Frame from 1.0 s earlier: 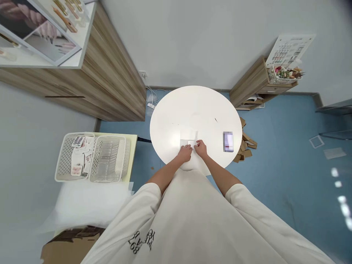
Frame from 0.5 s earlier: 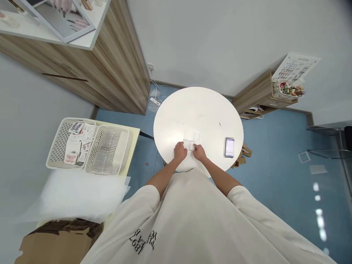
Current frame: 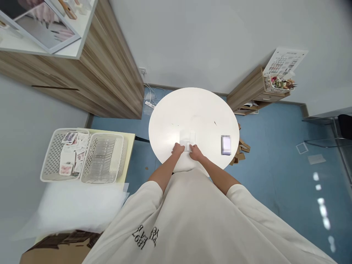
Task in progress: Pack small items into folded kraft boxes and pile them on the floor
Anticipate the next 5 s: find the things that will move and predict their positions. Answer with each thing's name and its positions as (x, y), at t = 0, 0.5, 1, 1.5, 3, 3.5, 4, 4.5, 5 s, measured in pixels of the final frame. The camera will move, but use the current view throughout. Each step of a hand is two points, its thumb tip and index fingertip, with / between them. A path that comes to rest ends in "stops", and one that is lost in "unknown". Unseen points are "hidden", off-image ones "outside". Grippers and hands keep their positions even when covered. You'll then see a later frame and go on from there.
small case wrapped in white foam: (187, 143) (190, 140) (191, 140) (191, 139) (189, 142) (188, 141) (185, 142) (165, 139) (164, 139)
left hand: (184, 148)/(181, 146) (187, 148)/(186, 146) (190, 149)/(190, 146) (189, 149)/(192, 146) (187, 150)/(187, 144) (187, 156)/(191, 147) (181, 154)/(186, 145) (160, 153)/(165, 143) (163, 152)/(166, 144)
right hand: (191, 154)/(190, 146) (192, 156)/(190, 147) (194, 160)/(190, 151) (196, 158)/(191, 152) (196, 147)/(193, 145) (195, 142)/(193, 139) (191, 151)/(188, 144) (170, 148)/(168, 140) (177, 151)/(177, 144)

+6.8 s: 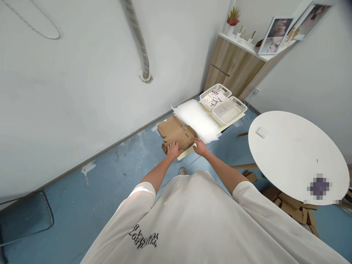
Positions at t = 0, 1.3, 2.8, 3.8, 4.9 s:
brown kraft folding box: (176, 133) (174, 131) (206, 112) (288, 155) (285, 151)
left hand: (183, 150)/(179, 145) (173, 147)/(174, 147) (199, 132)/(203, 122) (281, 159)/(288, 159) (274, 152)/(278, 151)
right hand: (195, 146)/(191, 142) (184, 142)/(182, 140) (211, 129)/(209, 117) (294, 170)/(291, 163) (288, 162)/(284, 162)

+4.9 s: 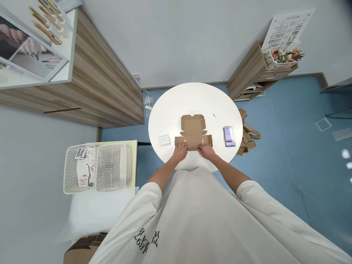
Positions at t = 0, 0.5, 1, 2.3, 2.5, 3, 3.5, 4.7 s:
left hand: (186, 152)/(188, 146) (193, 147)/(193, 143) (192, 147)/(194, 139) (181, 149)/(180, 138) (180, 147)/(178, 138) (183, 146)/(184, 140) (189, 148)/(189, 143) (189, 149)/(189, 135)
right hand: (199, 150)/(199, 149) (200, 142)/(200, 144) (205, 128)/(202, 128) (198, 146)/(198, 134) stops

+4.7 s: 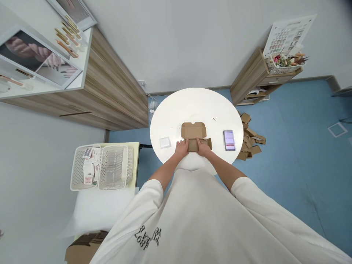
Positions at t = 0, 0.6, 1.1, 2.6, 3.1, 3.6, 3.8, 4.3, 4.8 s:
small case wrapped in white foam: (164, 142) (164, 142) (164, 142) (164, 142) (164, 142) (164, 142) (164, 142) (164, 142) (171, 139)
left hand: (188, 152)/(188, 138) (187, 151)/(187, 148) (187, 151)/(186, 150) (186, 152)/(186, 148) (186, 152)/(188, 148) (187, 151)/(188, 147) (180, 145)/(181, 142) (165, 143)/(159, 142) (169, 141)/(165, 139)
right hand: (196, 152)/(198, 137) (197, 151)/(198, 137) (208, 150)/(209, 139) (201, 150)/(202, 149) (200, 150)/(201, 146) (200, 150)/(198, 142) (200, 150)/(198, 142) (200, 150)/(197, 140) (200, 150)/(197, 139)

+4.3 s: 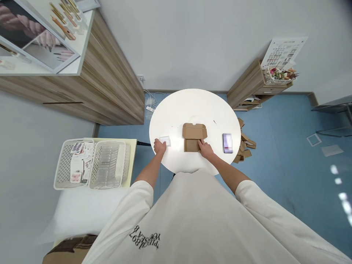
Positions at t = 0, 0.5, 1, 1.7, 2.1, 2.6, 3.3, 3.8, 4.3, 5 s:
small case wrapped in white foam: (164, 141) (173, 138) (196, 144) (196, 145) (196, 145) (196, 145) (196, 145) hidden hidden hidden
brown kraft folding box: (194, 137) (194, 137) (195, 136) (195, 137) (196, 136) (195, 137) (194, 140) (192, 144) (192, 145) (194, 141)
left hand: (165, 142)/(160, 140) (170, 140)/(166, 137) (193, 147)/(191, 143) (189, 145)/(190, 142) (185, 137)/(180, 132) (187, 133)/(186, 135) (182, 129)/(187, 135) (185, 151)/(186, 143) (188, 154)/(187, 143) (186, 141)/(186, 137)
right hand: (200, 151)/(198, 141) (200, 151)/(198, 140) (201, 151)/(199, 138) (201, 151)/(199, 139) (205, 143)/(207, 137) (204, 137)/(204, 135) (212, 132)/(203, 134) (200, 151)/(199, 144) (199, 153)/(199, 145) (203, 144)/(202, 137)

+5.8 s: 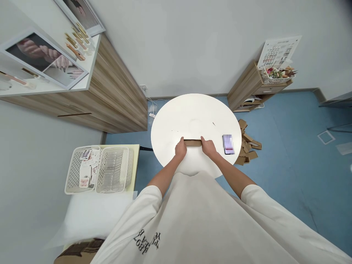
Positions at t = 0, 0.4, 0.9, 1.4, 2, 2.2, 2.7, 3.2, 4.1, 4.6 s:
brown kraft folding box: (193, 143) (193, 143) (193, 143) (193, 143) (189, 150) (189, 151) (206, 146) (249, 152) (266, 152) hidden
left hand: (186, 143)/(184, 138) (185, 144)/(185, 139) (188, 152)/(184, 139) (186, 147)/(184, 140) (182, 156)/(182, 151) (183, 157)/(183, 151) (198, 153)/(198, 147) (241, 158)/(241, 152) (260, 161)/(261, 154) (245, 158)/(246, 151)
right hand: (203, 146)/(201, 137) (203, 144)/(200, 141) (197, 151)/(201, 139) (199, 144)/(201, 138) (197, 155)/(198, 152) (196, 156)/(197, 154) (213, 154)/(213, 150) (261, 159)/(257, 157) (269, 162)/(265, 158) (255, 158)/(251, 154)

